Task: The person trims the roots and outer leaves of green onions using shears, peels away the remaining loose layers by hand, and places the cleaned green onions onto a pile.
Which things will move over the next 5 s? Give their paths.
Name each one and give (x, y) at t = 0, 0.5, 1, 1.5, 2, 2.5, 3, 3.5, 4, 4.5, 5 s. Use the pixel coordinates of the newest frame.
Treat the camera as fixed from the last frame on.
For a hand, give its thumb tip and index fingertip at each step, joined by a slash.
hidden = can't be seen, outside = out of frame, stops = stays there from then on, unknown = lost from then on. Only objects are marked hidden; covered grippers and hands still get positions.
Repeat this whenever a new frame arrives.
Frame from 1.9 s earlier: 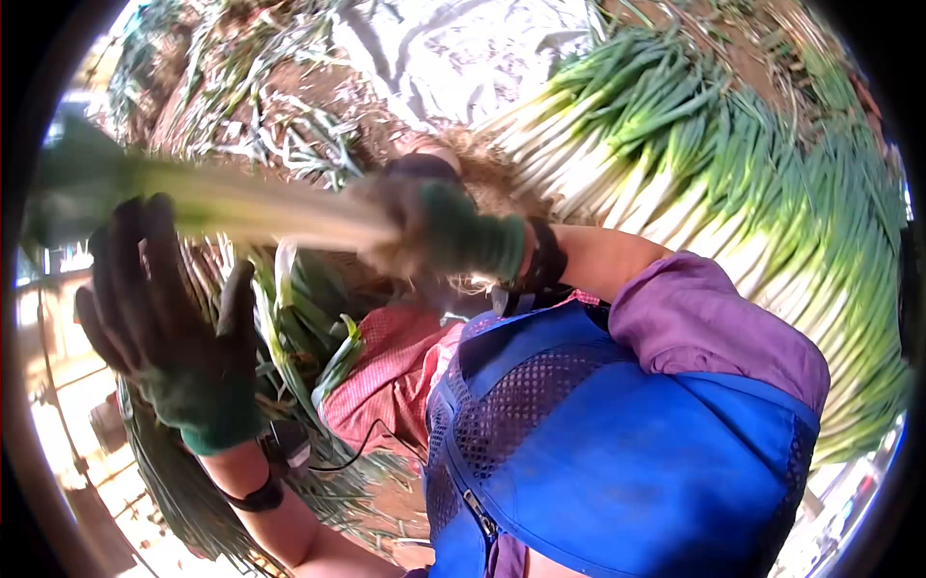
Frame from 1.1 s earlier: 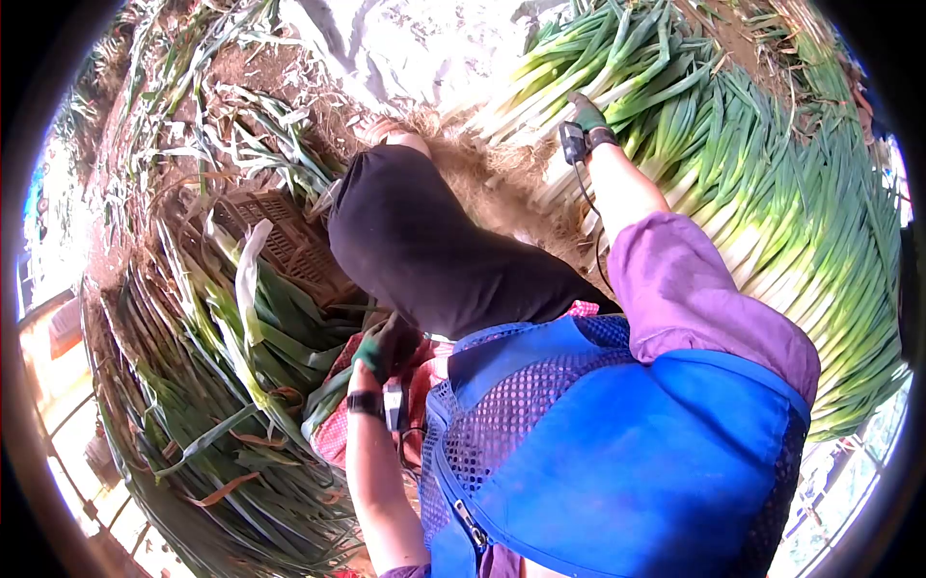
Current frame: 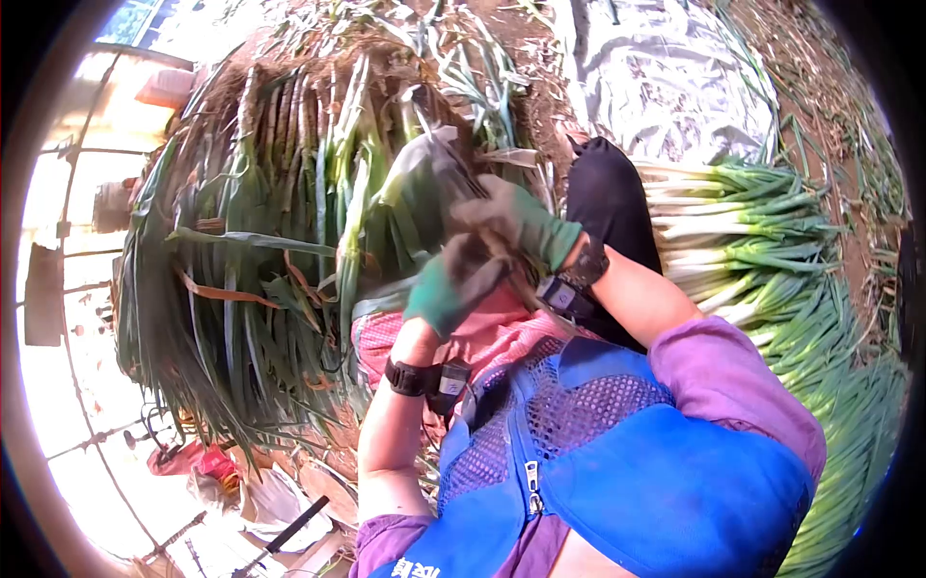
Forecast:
metal trimming tool with hose: (457, 181) (475, 161) (475, 155) (452, 175) (435, 228) (415, 282) (411, 262) (434, 283) (445, 314) (432, 309) (388, 234)
long green onion: (287, 166) (287, 166) (243, 162) (321, 188) (300, 256) stops
thick green onion: hidden hidden hidden (247, 177) (339, 209) (349, 257) (354, 240) (347, 263) (365, 259) (367, 263) (373, 275)
loose onion leaf: (394, 185) (408, 154) (464, 148) (525, 131) stops
left hand: (494, 258)/(473, 234) (395, 182)/(378, 169) (257, 189)/(222, 179) (337, 234)/(316, 209) (366, 233)/(340, 230) (377, 274)/(380, 269) (375, 259)/(370, 253) (368, 285)/(374, 286) (377, 281)/(385, 292) (368, 286)/(379, 294) (387, 290)/(395, 298)
right hand: (461, 208)/(466, 204) (486, 189)/(488, 183) (481, 179)/(487, 182) (458, 207)/(465, 201) (447, 253)/(457, 246) (452, 313)/(433, 282) (439, 295)/(443, 271) (478, 321)/(456, 297) (496, 340)/(468, 303) (471, 339)/(464, 303) (411, 259)/(418, 239)

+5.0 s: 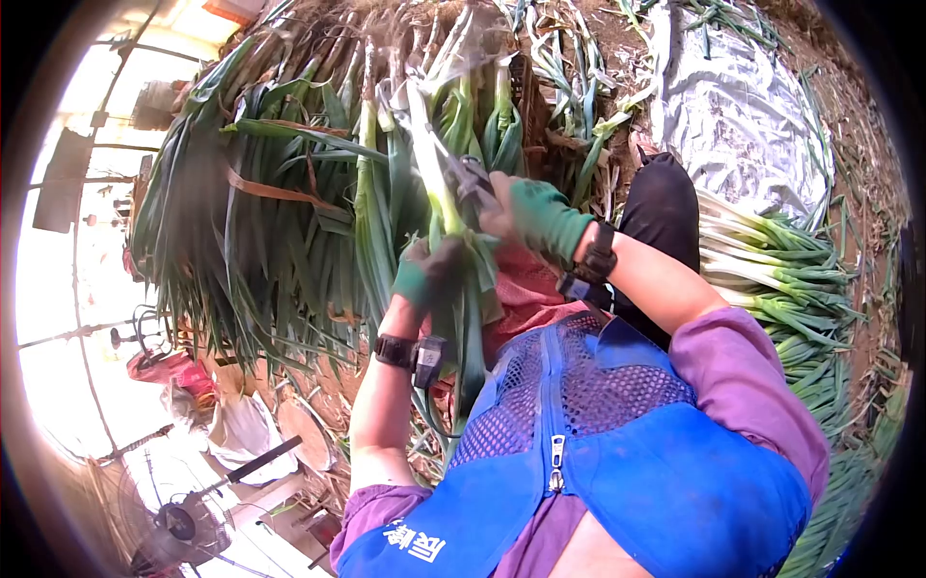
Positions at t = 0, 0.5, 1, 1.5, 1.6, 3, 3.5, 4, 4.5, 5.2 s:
metal trimming tool with hose: (472, 182) (528, 255) (550, 214) (545, 209) (534, 207) (473, 157) (458, 117) (482, 186) (505, 198) (535, 215)
long green onion: (366, 185) (366, 185) (368, 175) (381, 178) (388, 181) (424, 202) (431, 198) (414, 172) (337, 201) (401, 187)
thick green onion: (449, 217) (440, 206) (464, 208) (464, 208) (464, 208) (464, 208) (464, 208) (464, 208) (461, 193) (423, 205)
left hand: (458, 236)/(461, 246) (434, 229)/(442, 230) (381, 198)/(357, 191) (398, 196)/(385, 196) (405, 201)/(392, 202) (437, 231)/(412, 222) (445, 236)/(428, 227) (415, 185)/(420, 188) (345, 208)/(352, 208) (402, 202)/(420, 207)
right hand: (489, 212)/(499, 195) (556, 293)/(553, 264) (556, 246)/(568, 235) (553, 247)/(552, 228) (551, 254)/(543, 232) (479, 184)/(495, 184) (454, 136)/(474, 139) (486, 209)/(503, 204) (465, 202)/(481, 193) (432, 254)/(422, 234)

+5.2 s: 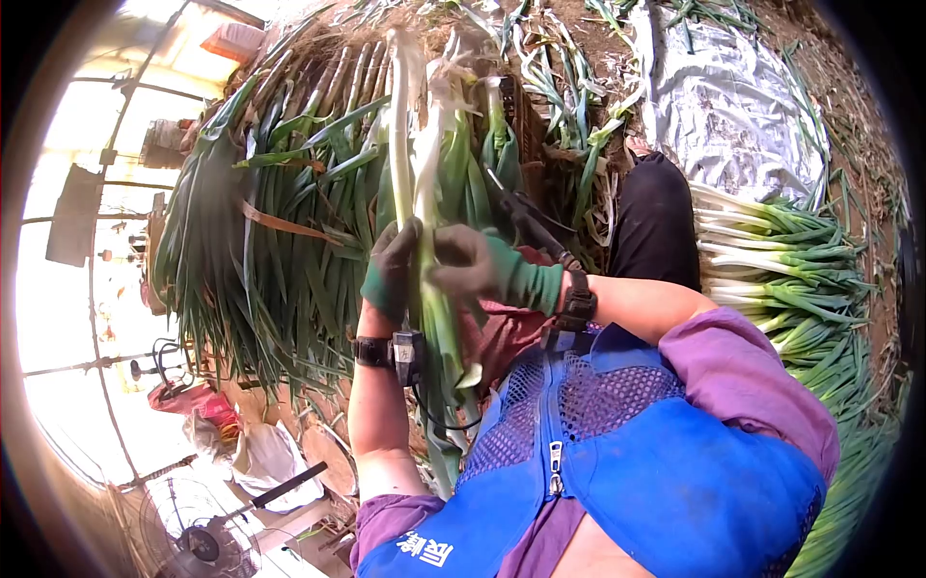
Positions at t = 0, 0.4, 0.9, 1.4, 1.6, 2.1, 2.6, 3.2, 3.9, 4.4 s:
long green onion: (404, 210) (417, 241) (426, 259) (429, 295) (420, 288) (423, 267) (439, 259) (418, 253) (359, 258) (369, 211)
thick green onion: (425, 224) (441, 248) (435, 267) (441, 288) (427, 292) (437, 275) (450, 267) (430, 263) (369, 259) (379, 211)
peeled outer onion leaves: hidden (496, 123) (493, 139) (598, 113) (646, 117) (559, 133) (544, 147) (567, 124) (587, 269) (521, 66)
left hand: (406, 223)/(423, 227) (449, 268)/(448, 244) (446, 306)/(454, 258) (431, 353)/(436, 316) (431, 346)/(429, 315) (450, 310)/(434, 278) (446, 291)/(424, 261) (430, 285)/(407, 257) (390, 271)/(391, 260) (397, 220)/(399, 203)
right hand: (436, 268)/(426, 251) (411, 188)/(410, 165) (508, 28)/(501, 30) outside outside (528, 77)/(538, 81) (501, 102)/(505, 104) (526, 37)/(509, 44) (616, 296)/(604, 291) (437, 17)/outside

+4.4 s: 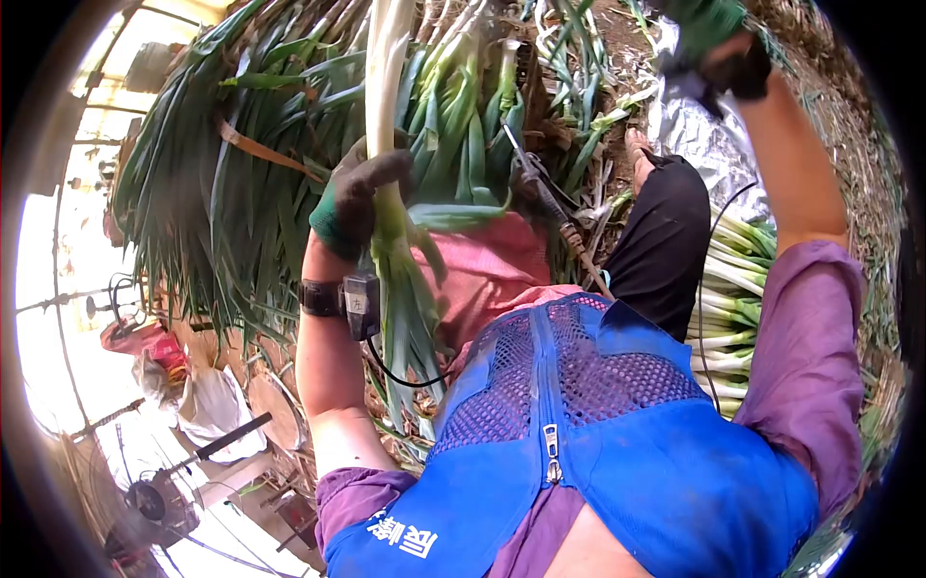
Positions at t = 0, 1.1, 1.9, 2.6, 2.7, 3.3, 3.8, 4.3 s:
metal trimming tool with hose: (538, 188) (551, 188) (572, 202) (572, 202) (572, 202) hidden hidden (568, 141)
long green onion: (378, 137) (399, 135) (641, 157) (797, 299) (795, 310) hidden hidden hidden
thick green onion: (388, 140) (414, 139) (651, 180) (798, 306) (795, 317) hidden hidden hidden
left hand: (399, 157)/(403, 140) (404, 184)/(405, 153) (555, 182)/(593, 114) (539, 190)/(528, 187) (539, 202)/(534, 206) (559, 176)/(563, 175) (565, 280)/(565, 284) (586, 240)/(580, 221)
right hand: outside (569, 256)/(558, 248) (673, 155)/(682, 133) (773, 284)/(771, 286) (761, 292)/(756, 288) (728, 251)/(726, 256) (668, 171)/(667, 165) (560, 154)/(564, 146)

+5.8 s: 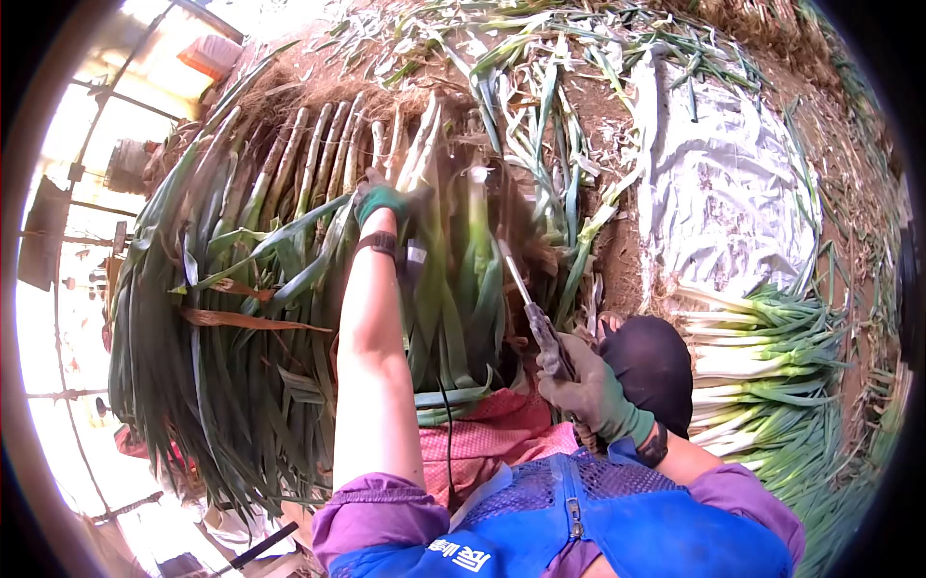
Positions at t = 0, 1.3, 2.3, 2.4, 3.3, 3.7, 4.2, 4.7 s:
metal trimming tool with hose: (546, 337) (547, 328) (539, 327) (532, 332) (513, 367) (511, 374) (522, 399) (515, 405)
bunch of unpeeled green onions: (321, 188) (317, 184) (324, 196) (331, 203) (341, 257) (362, 306) (342, 364) (342, 364)
thin green onion: hidden hidden hidden hidden hidden hidden (315, 336) outside
left hand: (427, 189)/(364, 169) (329, 191)/(286, 194) (327, 237)/(334, 212) (332, 243)/(347, 213) (328, 283)/(340, 283) (387, 302)/(331, 277) (330, 319)/(313, 304) (351, 444)/(359, 426)
right hand: (541, 381)/(539, 338) (549, 374)/(548, 325) (543, 373)/(541, 328) (539, 374)/(536, 337) (522, 404)/(520, 378) (519, 405)/(525, 380) (528, 440)/(534, 412) (522, 437)/(521, 427)

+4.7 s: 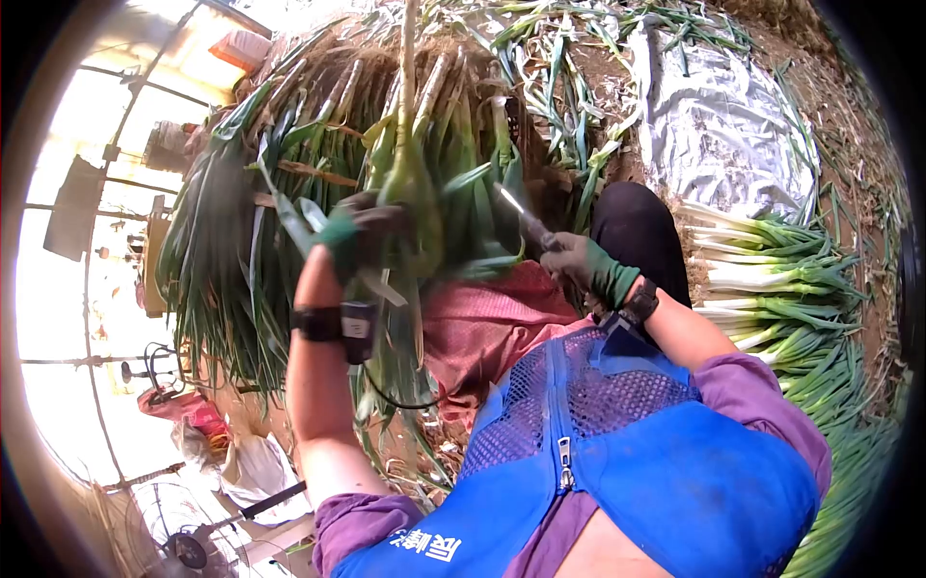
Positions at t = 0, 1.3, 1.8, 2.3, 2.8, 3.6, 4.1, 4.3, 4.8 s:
metal trimming tool with hose: (535, 231) (527, 252) (504, 212) (502, 193) (526, 232) (522, 246) (519, 226) (528, 241) (515, 212)
thin green onion: (401, 173) (468, 216) (472, 227) (481, 249) (507, 210) stops
leafy green onion: hidden hidden hidden hidden (410, 161) (443, 192) (460, 201) (461, 195) (475, 217)
left hand: (402, 213)/(409, 207) (486, 240)/(478, 236) (479, 255)/(477, 250) (481, 294)/(475, 283) (424, 183)/(399, 159) (449, 217)/(461, 225) (461, 225)/(443, 219) (478, 222)/(455, 208) (490, 249)/(476, 237)
right hand: (544, 259)/(543, 258) (537, 280)/(550, 267) (507, 231)/(524, 222) (509, 215)/(521, 213) (529, 256)/(543, 247) (531, 274)/(537, 262) (522, 250)/(537, 242) (532, 267)/(546, 254) (519, 231)/(532, 227)

